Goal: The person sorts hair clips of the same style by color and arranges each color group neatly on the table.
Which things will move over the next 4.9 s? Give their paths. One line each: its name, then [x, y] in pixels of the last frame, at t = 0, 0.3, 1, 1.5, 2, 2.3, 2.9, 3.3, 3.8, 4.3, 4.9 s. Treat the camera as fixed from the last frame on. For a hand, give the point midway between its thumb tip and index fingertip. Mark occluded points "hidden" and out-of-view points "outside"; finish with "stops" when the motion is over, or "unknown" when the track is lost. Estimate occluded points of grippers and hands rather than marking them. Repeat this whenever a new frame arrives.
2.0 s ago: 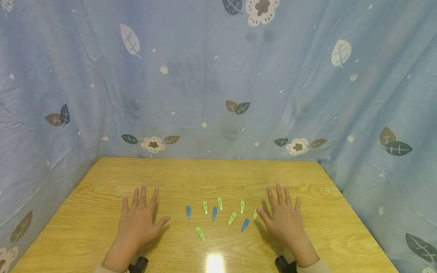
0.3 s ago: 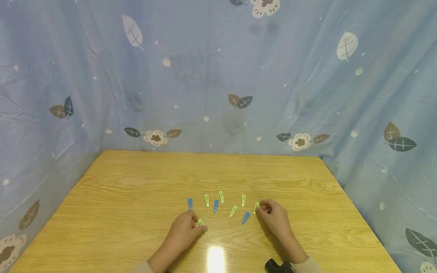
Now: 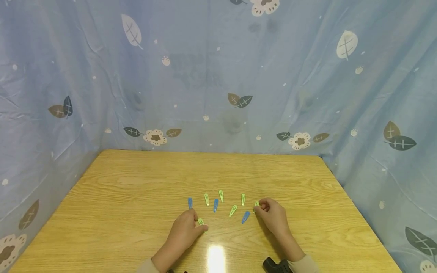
green snap hair clip: [201, 223] [201, 223] [200, 222] [201, 222] [204, 217] [205, 212] [203, 211] [193, 200] [190, 181] [195, 174] [195, 175]
left hand: [203, 229] [202, 228] [200, 228] [201, 228] [204, 221] [204, 215] [202, 212] [193, 202] [190, 183] [194, 175] [195, 176]

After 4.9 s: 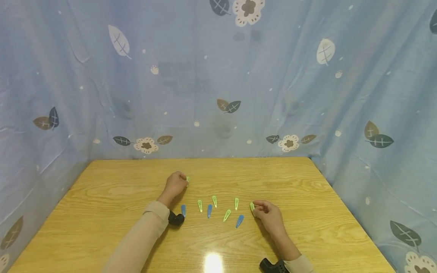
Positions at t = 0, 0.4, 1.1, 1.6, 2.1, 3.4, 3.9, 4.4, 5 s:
green snap hair clip: [253, 207] [252, 207] [252, 207] [253, 207] [253, 205] [230, 192] [210, 184] [198, 181] [194, 180]
right hand: [254, 208] [254, 208] [254, 208] [255, 207] [256, 205] [232, 192] [212, 183] [200, 180] [195, 180]

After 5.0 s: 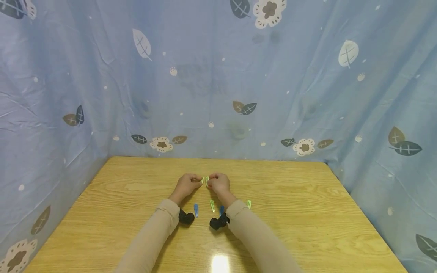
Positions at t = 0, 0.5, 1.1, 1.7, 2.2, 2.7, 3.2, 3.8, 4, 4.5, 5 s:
right hand: [209, 181] [207, 182] [208, 182] [208, 183] [207, 182] [217, 180] [233, 187] [252, 200] [253, 205] stops

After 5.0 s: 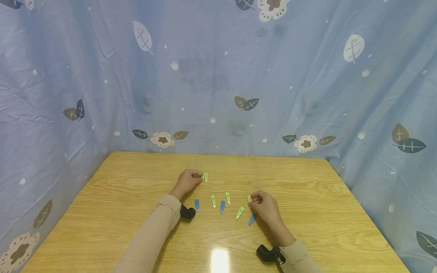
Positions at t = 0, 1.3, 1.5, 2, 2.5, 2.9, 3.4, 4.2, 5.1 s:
green snap hair clip: [250, 199] [252, 198] [252, 198] [248, 192] [233, 185] [226, 184] [218, 178] [212, 176] [210, 177]
right hand: [252, 203] [255, 199] [255, 198] [250, 192] [235, 185] [228, 183] [220, 178] [214, 175] [212, 178]

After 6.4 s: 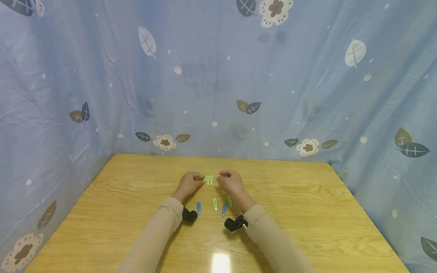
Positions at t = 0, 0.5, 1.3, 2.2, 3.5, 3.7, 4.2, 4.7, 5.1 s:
green snap hair clip: [241, 217] [241, 217] [241, 217] [241, 215] [240, 212] [238, 211] [237, 206] [236, 205] [235, 202]
right hand: [219, 177] [230, 184] [243, 209] [243, 216] [240, 215] [239, 213] [238, 207] [238, 205] [236, 201]

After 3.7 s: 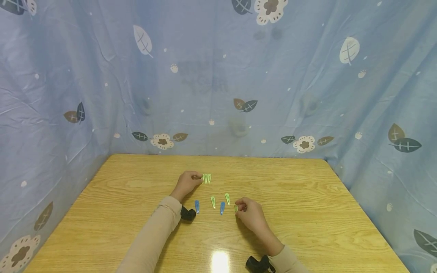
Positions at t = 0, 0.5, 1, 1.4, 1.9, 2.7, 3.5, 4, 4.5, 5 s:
green snap hair clip: [236, 209] [235, 204] [234, 203] [233, 200] [226, 188] [217, 179] [214, 178] stops
right hand: [237, 211] [236, 205] [236, 203] [234, 199] [227, 188] [218, 178] [215, 178] [215, 178] [214, 179] [217, 176]

